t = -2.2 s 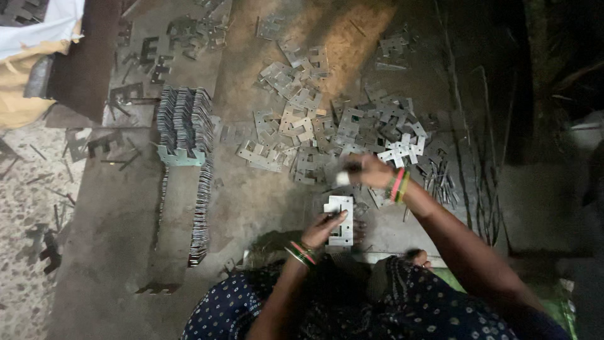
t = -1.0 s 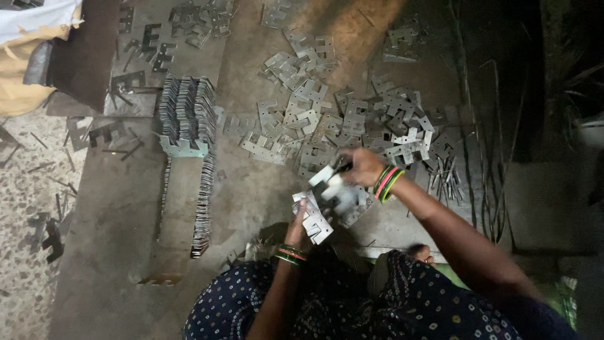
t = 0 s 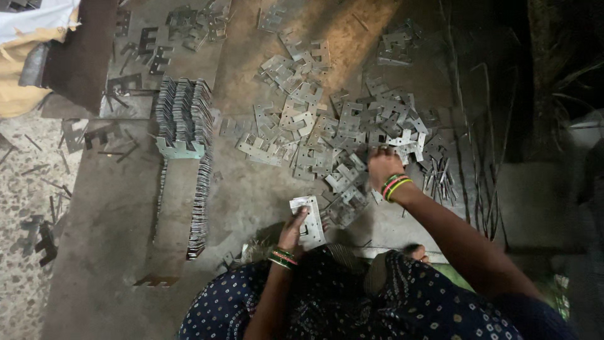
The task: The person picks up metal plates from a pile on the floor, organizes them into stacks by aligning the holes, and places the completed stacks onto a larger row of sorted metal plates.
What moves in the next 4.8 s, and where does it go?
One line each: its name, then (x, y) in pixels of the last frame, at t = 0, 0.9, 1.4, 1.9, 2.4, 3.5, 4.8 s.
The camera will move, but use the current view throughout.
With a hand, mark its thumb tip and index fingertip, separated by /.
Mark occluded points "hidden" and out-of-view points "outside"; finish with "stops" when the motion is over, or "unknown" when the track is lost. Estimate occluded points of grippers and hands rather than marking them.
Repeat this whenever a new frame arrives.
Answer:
stack of E-shaped metal plates: (308, 222) (311, 226) (311, 227) (313, 224) (310, 225) (318, 222) (340, 215)
left hand: (304, 211)/(311, 207) (290, 206)/(314, 206) (295, 205)/(316, 208) (296, 205)/(315, 205) (284, 208)/(305, 204) (317, 204)/(327, 206) (319, 208)/(328, 200)
right hand: (378, 169)/(378, 157) (354, 215)/(331, 197) (349, 208)/(337, 183) (352, 200)/(346, 181) (340, 194)/(332, 176) (400, 179)/(397, 165) (407, 164)/(389, 151)

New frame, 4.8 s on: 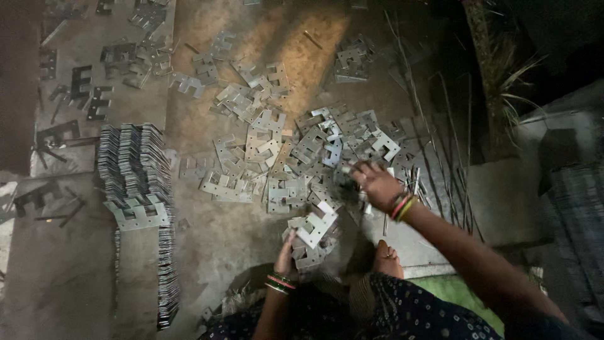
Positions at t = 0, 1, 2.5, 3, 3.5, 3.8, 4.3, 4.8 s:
stack of E-shaped metal plates: (311, 242) (306, 250) (287, 256) (289, 261) stops
left hand: (288, 239)/(297, 227) (281, 233)/(290, 230) (267, 254)/(281, 249) (271, 249)/(278, 241) (282, 254)/(290, 249) (274, 247)/(287, 238) (277, 250)/(290, 245) (281, 258)/(289, 248)
right hand: (368, 185)/(350, 174) (339, 227)/(325, 223) (306, 192)/(296, 180) (325, 189)/(313, 173) (342, 152)/(351, 144) (320, 206)/(306, 208) (332, 175)/(333, 165) (328, 169)/(328, 163)

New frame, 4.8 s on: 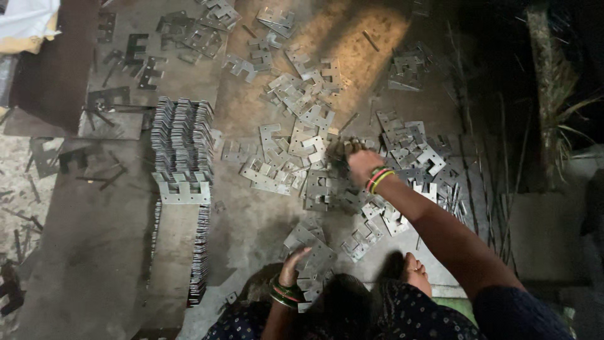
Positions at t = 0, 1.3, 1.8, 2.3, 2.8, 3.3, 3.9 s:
E-shaped metal plate: (423, 192) (423, 192) (423, 192) (423, 192) (404, 186) (391, 177) hidden
left hand: (303, 254)/(311, 246) (302, 247)/(312, 239) (296, 244)/(310, 237) (295, 240)/(302, 232) (305, 243)/(312, 239) (304, 243)/(312, 238) (308, 246)/(317, 241)
right hand: (360, 172)/(359, 166) (377, 196)/(348, 188) (362, 209)/(343, 198) (368, 216)/(337, 208) (407, 175)/(401, 167) (412, 178)/(403, 169) (385, 205)/(386, 204)

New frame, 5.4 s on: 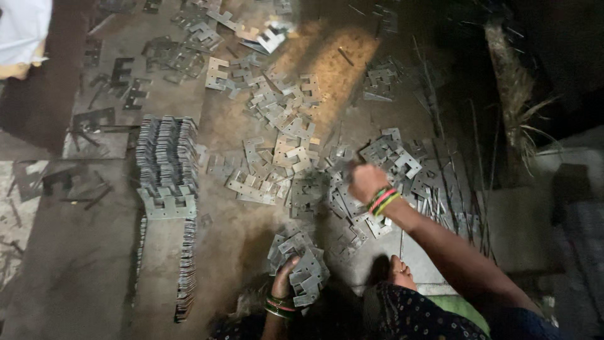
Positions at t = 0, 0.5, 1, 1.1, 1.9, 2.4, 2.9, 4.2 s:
stack of E-shaped metal plates: (300, 265) (298, 274) (306, 257) (307, 257) (265, 324) outside outside outside
left hand: (294, 259)/(300, 251) (290, 267)/(298, 257) (288, 256)/(303, 253) (289, 258)/(297, 253) (293, 254)/(303, 246) (187, 268)/(183, 242) (190, 300)/(180, 253) (107, 263)/(132, 249)
right hand: (358, 186)/(362, 183) (388, 153)/(377, 143) (357, 208)/(352, 202) (376, 187)/(386, 165) (310, 273)/(288, 250) (197, 271)/(195, 225) (178, 305)/(163, 249) (146, 323)/(156, 246)

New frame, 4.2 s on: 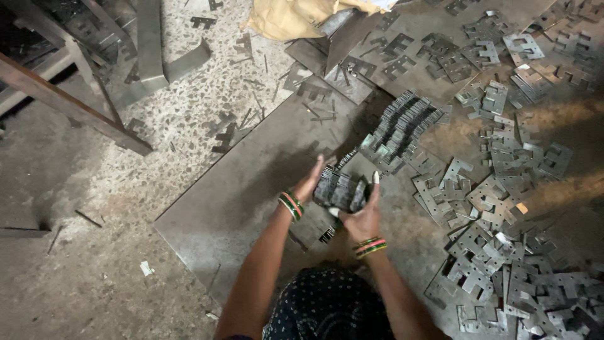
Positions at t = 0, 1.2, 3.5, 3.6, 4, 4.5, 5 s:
stack of E-shaped metal plates: (340, 190) (377, 157) (408, 175) stops
small stack of E-shaped metal plates: hidden hidden hidden hidden hidden (521, 283) (540, 298)
left hand: (319, 159)/(324, 164) (351, 128)/(354, 125) unknown
right hand: (326, 210)/(371, 172) (360, 184)/(409, 160) (472, 242)/(470, 235) (474, 250)/(470, 242) outside outside outside

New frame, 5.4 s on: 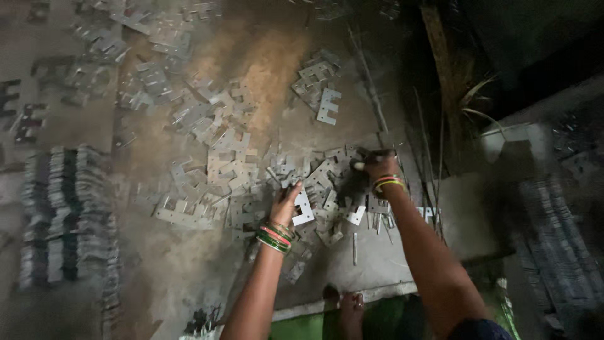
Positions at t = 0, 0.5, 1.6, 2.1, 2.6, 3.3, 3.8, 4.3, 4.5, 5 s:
small stack of E-shaped metal plates: (299, 203) (297, 206) (288, 208) (301, 211) (305, 211) (300, 207) (301, 209) (317, 217) (320, 210) (311, 205)
left hand: (298, 185)/(297, 185) (285, 189)/(296, 187) (262, 178)/(293, 184) (274, 183)/(299, 185) (277, 184)/(309, 190) (270, 189)/(296, 186) (275, 188)/(291, 183) (314, 195)/(324, 192) (307, 186)/(325, 189) (290, 178)/(309, 175)
right hand: (360, 162)/(373, 159) (347, 168)/(355, 157) (334, 185)/(319, 169) (350, 182)/(348, 166) (356, 189)/(350, 171) (351, 163)/(355, 159) (372, 151)/(374, 144) (384, 195)/(382, 181) (394, 203)/(396, 190) (347, 193)/(347, 183)

